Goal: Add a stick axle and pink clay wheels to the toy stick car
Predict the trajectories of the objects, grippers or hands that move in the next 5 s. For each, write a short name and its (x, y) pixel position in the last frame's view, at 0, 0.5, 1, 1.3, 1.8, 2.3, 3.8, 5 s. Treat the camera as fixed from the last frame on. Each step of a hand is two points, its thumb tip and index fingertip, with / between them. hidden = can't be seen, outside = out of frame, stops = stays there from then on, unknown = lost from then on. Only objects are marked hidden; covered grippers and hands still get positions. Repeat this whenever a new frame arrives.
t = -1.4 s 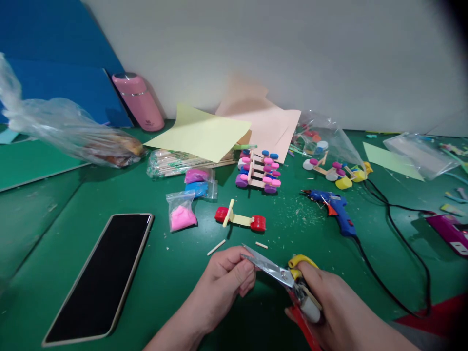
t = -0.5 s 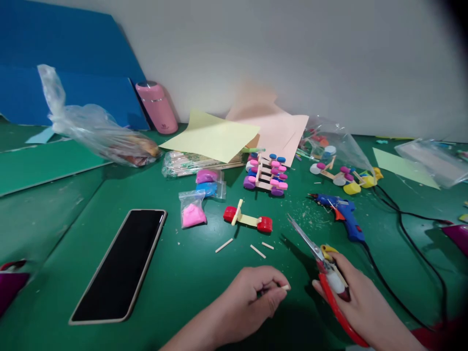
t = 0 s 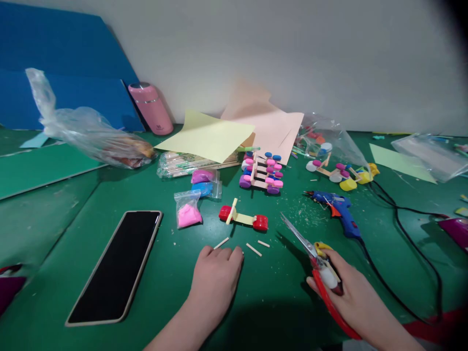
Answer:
scissors with red and yellow handles: (319, 260) (317, 261) (302, 280) (299, 284) (298, 285) (298, 286) (317, 234) (317, 234)
short wooden stick offcut: (262, 270) (250, 258) stops
long wooden stick piece: (221, 244) (224, 237) (247, 257) (247, 258) (245, 260) (246, 262) hidden (206, 239)
left hand: (239, 257)/(239, 263) (217, 242)/(222, 241) (251, 258)/(251, 264) (251, 261)/(253, 265) (252, 263)/(256, 270) (252, 266)/(256, 273) (235, 261)/(237, 260) (252, 253)/(254, 256)
right hand: (308, 275)/(313, 262) (309, 275)/(313, 262) (307, 313)/(302, 285) (302, 312)/(299, 284) (300, 318)/(298, 288) (300, 320)/(298, 290) (271, 251)/(262, 246) (261, 256)/(256, 251)

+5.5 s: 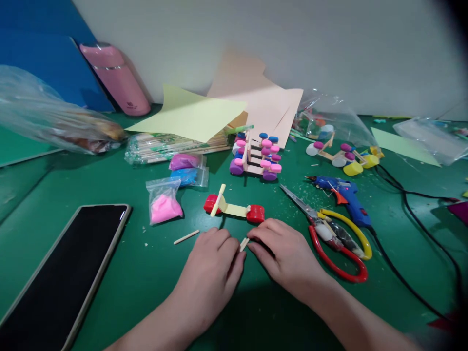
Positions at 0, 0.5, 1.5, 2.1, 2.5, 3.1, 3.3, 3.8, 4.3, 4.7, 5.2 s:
short wooden stick piece: (245, 243) (246, 243) (244, 245) (248, 247) (255, 242) (256, 246) (254, 243) (253, 241) (253, 244) (259, 240) (257, 238)
medium wooden stick piece: (242, 246) (243, 245) (240, 243) (237, 256) (231, 259) (245, 240) (249, 242) (250, 242) (250, 246) (256, 242) (255, 239)
left hand: (243, 251)/(240, 258) (240, 248)/(239, 255) (235, 248)/(240, 246) (234, 259)/(240, 262) (235, 257)/(238, 264) (249, 237)/(249, 249) (253, 242)/(251, 251) (257, 246)/(253, 254) (259, 247)/(252, 260) (259, 247)/(268, 266) (258, 245)/(264, 262)
right hand: (252, 244)/(246, 241) (252, 245)/(253, 251) (254, 242)/(250, 243) (258, 250)/(256, 256) (263, 244)/(258, 249) (255, 239)/(254, 247) (252, 243)/(251, 248) (250, 243)/(251, 248) (248, 243)/(252, 250) (256, 232)/(262, 242) (253, 229)/(258, 242)

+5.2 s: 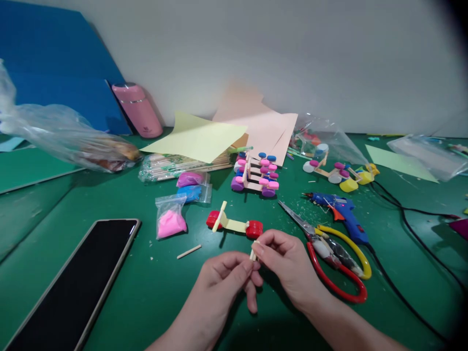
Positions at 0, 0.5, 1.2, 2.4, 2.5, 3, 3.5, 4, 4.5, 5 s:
blue hot glue gun: (341, 208) (341, 208) (341, 208) (341, 208) (341, 208) (360, 199) (330, 254) (323, 254) (320, 252) (319, 252)
medium wooden stick piece: (252, 253) (252, 253) (252, 249) (239, 245) stops
left hand: (256, 259)/(262, 276) (255, 258)/(258, 285) (253, 256)/(255, 269) (243, 255)/(242, 268) (243, 256)/(242, 269) (244, 255)/(242, 268) (241, 255)/(239, 271) stops
right hand: (252, 244)/(257, 257) (251, 246)/(255, 255) (254, 241)/(257, 251) (353, 237)/(359, 226) (348, 228)/(357, 217) (355, 219)/(355, 216) (327, 288)/(326, 286) (317, 288)/(310, 274) (314, 287)/(304, 268) (317, 286)/(306, 268)

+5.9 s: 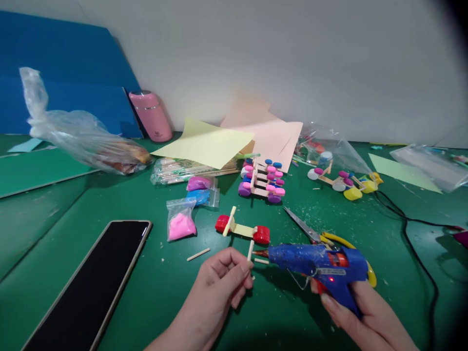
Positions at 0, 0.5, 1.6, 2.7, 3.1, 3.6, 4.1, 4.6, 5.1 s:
blue hot glue gun: (326, 267) (326, 272) (327, 265) (364, 214) (352, 223) stops
short wooden stick piece: (261, 260) (261, 260) (261, 260) (261, 260) (261, 260) (265, 264) (257, 246) (249, 248) (249, 250)
right hand: (325, 301)/(313, 285) (325, 303)/(315, 292) (326, 298)/(316, 286) (366, 233)/(362, 232) (349, 235)/(355, 225) (277, 269)/(272, 277) (256, 252)/(258, 249) (246, 254)/(253, 248) (247, 252)/(251, 248)

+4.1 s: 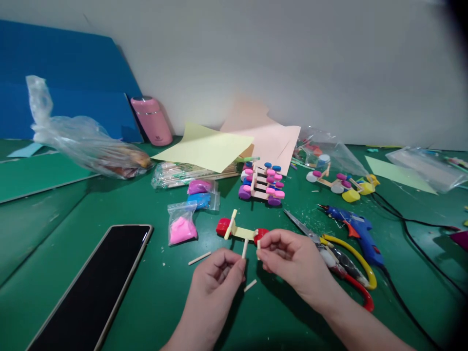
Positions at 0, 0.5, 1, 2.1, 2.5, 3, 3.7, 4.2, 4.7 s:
short wooden stick piece: (259, 249) (251, 250) (250, 252) (249, 252) (251, 253) (251, 253) (253, 254) (258, 260) (257, 259)
medium wooden stick piece: (245, 249) (246, 250) (247, 251) (246, 251) (248, 253) (248, 253) (251, 254) (256, 260) (256, 259)
left hand: (249, 261)/(247, 275) (251, 259)/(249, 274) (252, 264)/(250, 278) (249, 260)/(246, 275) (250, 266)/(246, 281) (252, 264)/(248, 280) (252, 263)/(250, 279) (257, 269)/(254, 282) (257, 267)/(253, 282)
right hand: (258, 254)/(260, 251) (248, 257)/(254, 251) (249, 254)/(252, 251) (251, 252)/(252, 260) (248, 254)/(252, 261) (248, 257)/(252, 262) (257, 258)/(249, 253) (256, 262)/(247, 265) (256, 261)/(249, 269)

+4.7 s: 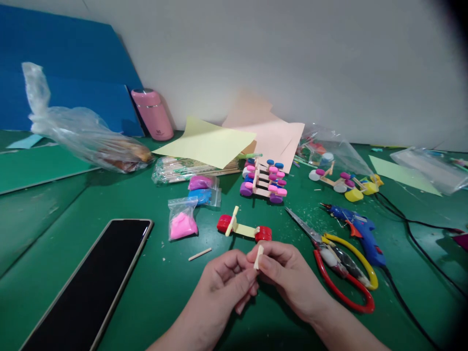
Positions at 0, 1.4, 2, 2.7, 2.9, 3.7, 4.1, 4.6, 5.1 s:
short wooden stick piece: (260, 257) (260, 258) (256, 254) (257, 256) (258, 258) (259, 259) (253, 251) (255, 254) (265, 273)
medium wooden stick piece: (257, 256) (257, 257) (253, 254) (254, 255) (255, 257) (256, 258) (250, 250) (252, 253) (262, 271)
left hand: (259, 265)/(254, 279) (259, 268)/(254, 280) (253, 267)/(249, 281) (257, 268)/(248, 283) (259, 271)/(248, 284) (262, 267)/(249, 283) (252, 262)/(247, 277) (250, 265)/(250, 279) (260, 281)/(251, 291)
right hand: (258, 259)/(250, 267) (261, 255)/(248, 252) (258, 250)/(260, 265) (254, 260)/(245, 258) (256, 262)/(245, 259) (257, 262)/(247, 268) (269, 248)/(258, 235) (284, 237)/(276, 224) (262, 273)/(255, 271)

